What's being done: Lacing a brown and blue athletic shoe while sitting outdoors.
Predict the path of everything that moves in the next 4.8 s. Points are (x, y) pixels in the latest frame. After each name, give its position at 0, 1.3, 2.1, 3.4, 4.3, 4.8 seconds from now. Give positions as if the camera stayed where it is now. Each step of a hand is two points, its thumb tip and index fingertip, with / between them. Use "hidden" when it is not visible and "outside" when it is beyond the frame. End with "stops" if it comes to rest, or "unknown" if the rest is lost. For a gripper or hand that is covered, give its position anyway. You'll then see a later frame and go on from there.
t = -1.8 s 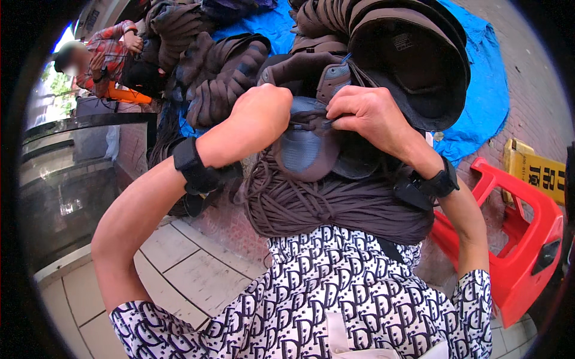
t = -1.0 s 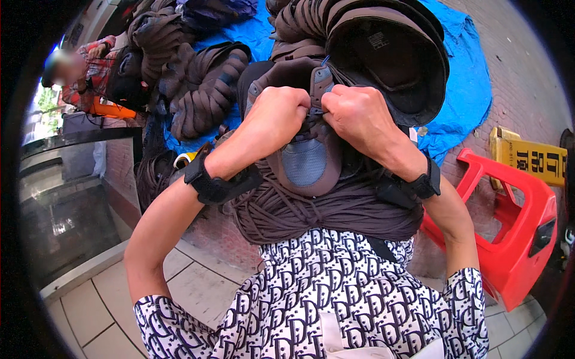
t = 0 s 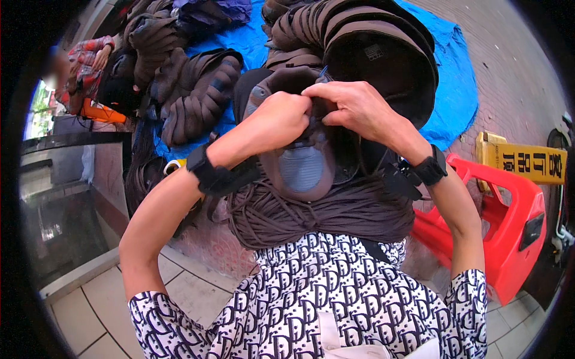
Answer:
brown and blue athletic shoe: (300, 139) (311, 119) (275, 121) (295, 133) (295, 133) (310, 106)
brown shoelace: (314, 124) (311, 96) (279, 103) (294, 120) (303, 115) (314, 88)
left hand: (302, 117)/(303, 115) (200, 142)/(209, 136) (57, 154)/(55, 144) (76, 141)/(76, 137) (242, 121)/(243, 137) (103, 150)/(101, 161)
right hand: (326, 117)/(307, 91) (332, 88)/(329, 84) (469, 123)/(467, 122) (480, 109)/(476, 105) (348, 100)/(353, 102) (469, 77)/(458, 72)

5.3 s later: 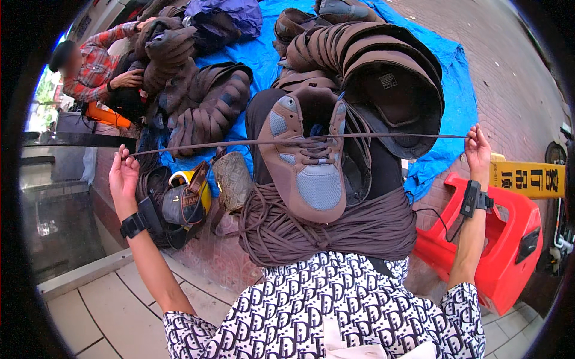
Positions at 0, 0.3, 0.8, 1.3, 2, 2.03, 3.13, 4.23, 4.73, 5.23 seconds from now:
brown and blue athletic shoe: (308, 154) (308, 154) (308, 154) (308, 154) (309, 165) (308, 165) (295, 149) (323, 166) (319, 172) (323, 165)
brown shoelace: (312, 141) (316, 144) (310, 139) (312, 146) (299, 156) (299, 156) (296, 141) hidden hidden hidden
left hand: (116, 151)/(122, 143) (100, 143)/(108, 136) (97, 146)/(101, 141) (182, 115)/(192, 106) (283, 146)/(286, 141) (281, 146)/(286, 141) (275, 136)/(271, 135) (306, 169)/(309, 162) (308, 168)/(307, 167) (313, 165)/(317, 158)
right hand: (480, 129)/(476, 123) (490, 131)/(487, 123) (487, 131)/(487, 122) (415, 130)/(410, 124) (314, 159)/(311, 154) (313, 159)/(310, 155) (319, 127)/(318, 122) (309, 137)/(311, 135) (304, 148)/(305, 150) (305, 152)/(302, 156)

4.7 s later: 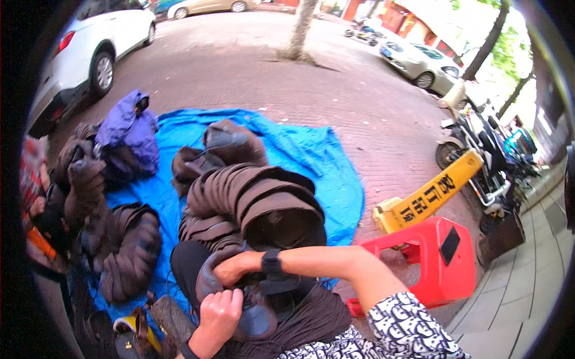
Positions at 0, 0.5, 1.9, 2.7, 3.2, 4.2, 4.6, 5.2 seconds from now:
brown and blue athletic shoe: (244, 301) (245, 294) (249, 299) (233, 285) (222, 288) stops
brown shoelace: hidden hidden hidden (232, 281) (223, 280) stops
left hand: (235, 303)/(234, 302) (238, 298)/(239, 293) (246, 304)/(244, 306) (221, 281)/(220, 273) (207, 274)/(209, 267) (200, 274)/(203, 264) (198, 265)/(197, 261) (204, 267)/(203, 263)
right hand: (225, 286)/(226, 287) (226, 288)/(225, 292) (234, 297)/(233, 295) (227, 262)/(221, 256) (206, 256)/(200, 247) (212, 257)/(207, 253) (207, 255)/(204, 249) (210, 256)/(207, 248)

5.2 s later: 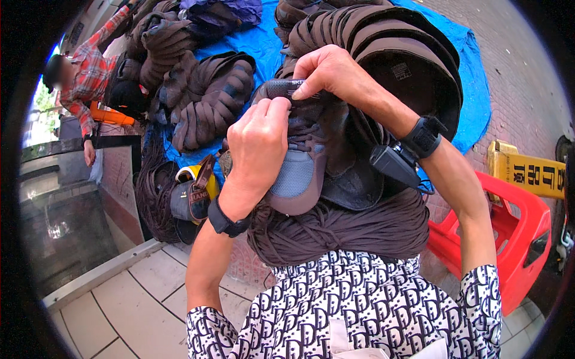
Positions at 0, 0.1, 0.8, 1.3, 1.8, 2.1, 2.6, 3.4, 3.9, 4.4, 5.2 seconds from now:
brown and blue athletic shoe: (299, 144) (301, 147) (300, 142) (298, 143) (300, 147) (303, 146) (304, 142) (291, 134) (300, 143) (292, 139) (307, 147)
brown shoelace: (299, 131) (300, 134) (298, 125) (297, 127) (299, 130) (302, 130) (300, 123) (284, 118) (298, 132) (292, 121) (308, 141)
left hand: (282, 111)/(283, 106) (285, 116)/(285, 111) (280, 112)/(286, 106) (281, 114)/(285, 110) (279, 113)/(282, 108) (278, 118)/(283, 111) (278, 111)/(277, 106) (261, 109)/(261, 100) (282, 115)/(283, 110) (274, 111)/(276, 103) (293, 111)/(303, 73)
right hand: (296, 99)/(295, 88) (296, 98)/(295, 90) (283, 96)/(281, 81) (285, 95)/(284, 83) (283, 95)/(282, 82) (283, 93)/(283, 79) (278, 83)/(276, 73) (267, 88)/(259, 68) (298, 95)/(299, 81) (283, 89)/(281, 76) (302, 90)/(298, 78)

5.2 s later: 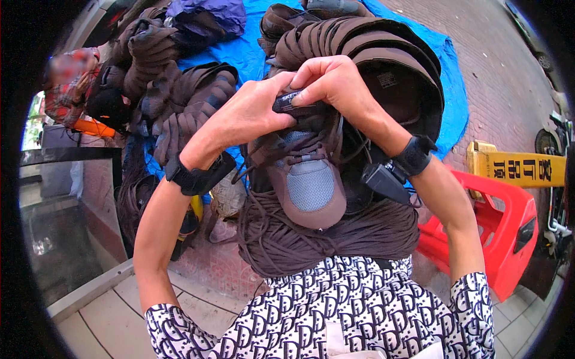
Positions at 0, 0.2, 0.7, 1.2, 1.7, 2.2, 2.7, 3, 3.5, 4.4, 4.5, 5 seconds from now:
brown and blue athletic shoe: (301, 154) (303, 156) (309, 162) (309, 167) (306, 164) (305, 147) (303, 148) (309, 153) (318, 156) (312, 161) (312, 161) (317, 162)
brown shoelace: (301, 149) (301, 149) (305, 154) (307, 160) (305, 155) (305, 132) (306, 133) (308, 137) (314, 142) (308, 146) stops
left hand: (287, 119)/(296, 82) (289, 122)/(298, 86) (290, 128)/(294, 96) (289, 136)/(294, 101) (289, 126)/(293, 91) (278, 115)/(269, 94) (289, 115)/(288, 110) (289, 123)/(288, 117) (294, 124)/(296, 119) (289, 125)/(289, 122) (289, 127)/(289, 123) (294, 128)/(294, 123)
right hand: (297, 99)/(293, 87) (309, 98)/(309, 89) (312, 135)/(312, 126) (308, 143)/(311, 137) (311, 125)/(302, 102) (294, 101)/(294, 96) (301, 97)/(301, 95) (304, 97)/(305, 96) (302, 101)/(301, 97) (308, 125)/(301, 108) (308, 125)/(301, 109) (312, 133)/(303, 110)

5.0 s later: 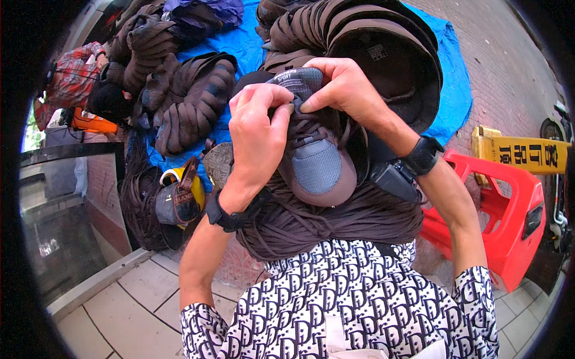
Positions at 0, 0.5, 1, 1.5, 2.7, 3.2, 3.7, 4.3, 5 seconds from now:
brown shoelace: (306, 124) (301, 119) (305, 122) (302, 121) (303, 123) (302, 121) (306, 118) (311, 123) (295, 127)
left hand: (286, 103)/(286, 98) (280, 96)/(281, 84) (285, 97)/(285, 88) (287, 99)/(290, 91) (284, 104)/(282, 74) (315, 92)/(315, 74) (330, 57)/(342, 63) (342, 74)/(344, 67) (302, 83)/(300, 73)
right hand: (306, 108)/(296, 85) (305, 91)/(306, 58) (306, 97)/(302, 79) (312, 100)/(302, 81) (327, 94)/(317, 77) (349, 45)/(346, 37) outside (329, 52)/(324, 46) (392, 130)/(392, 125)

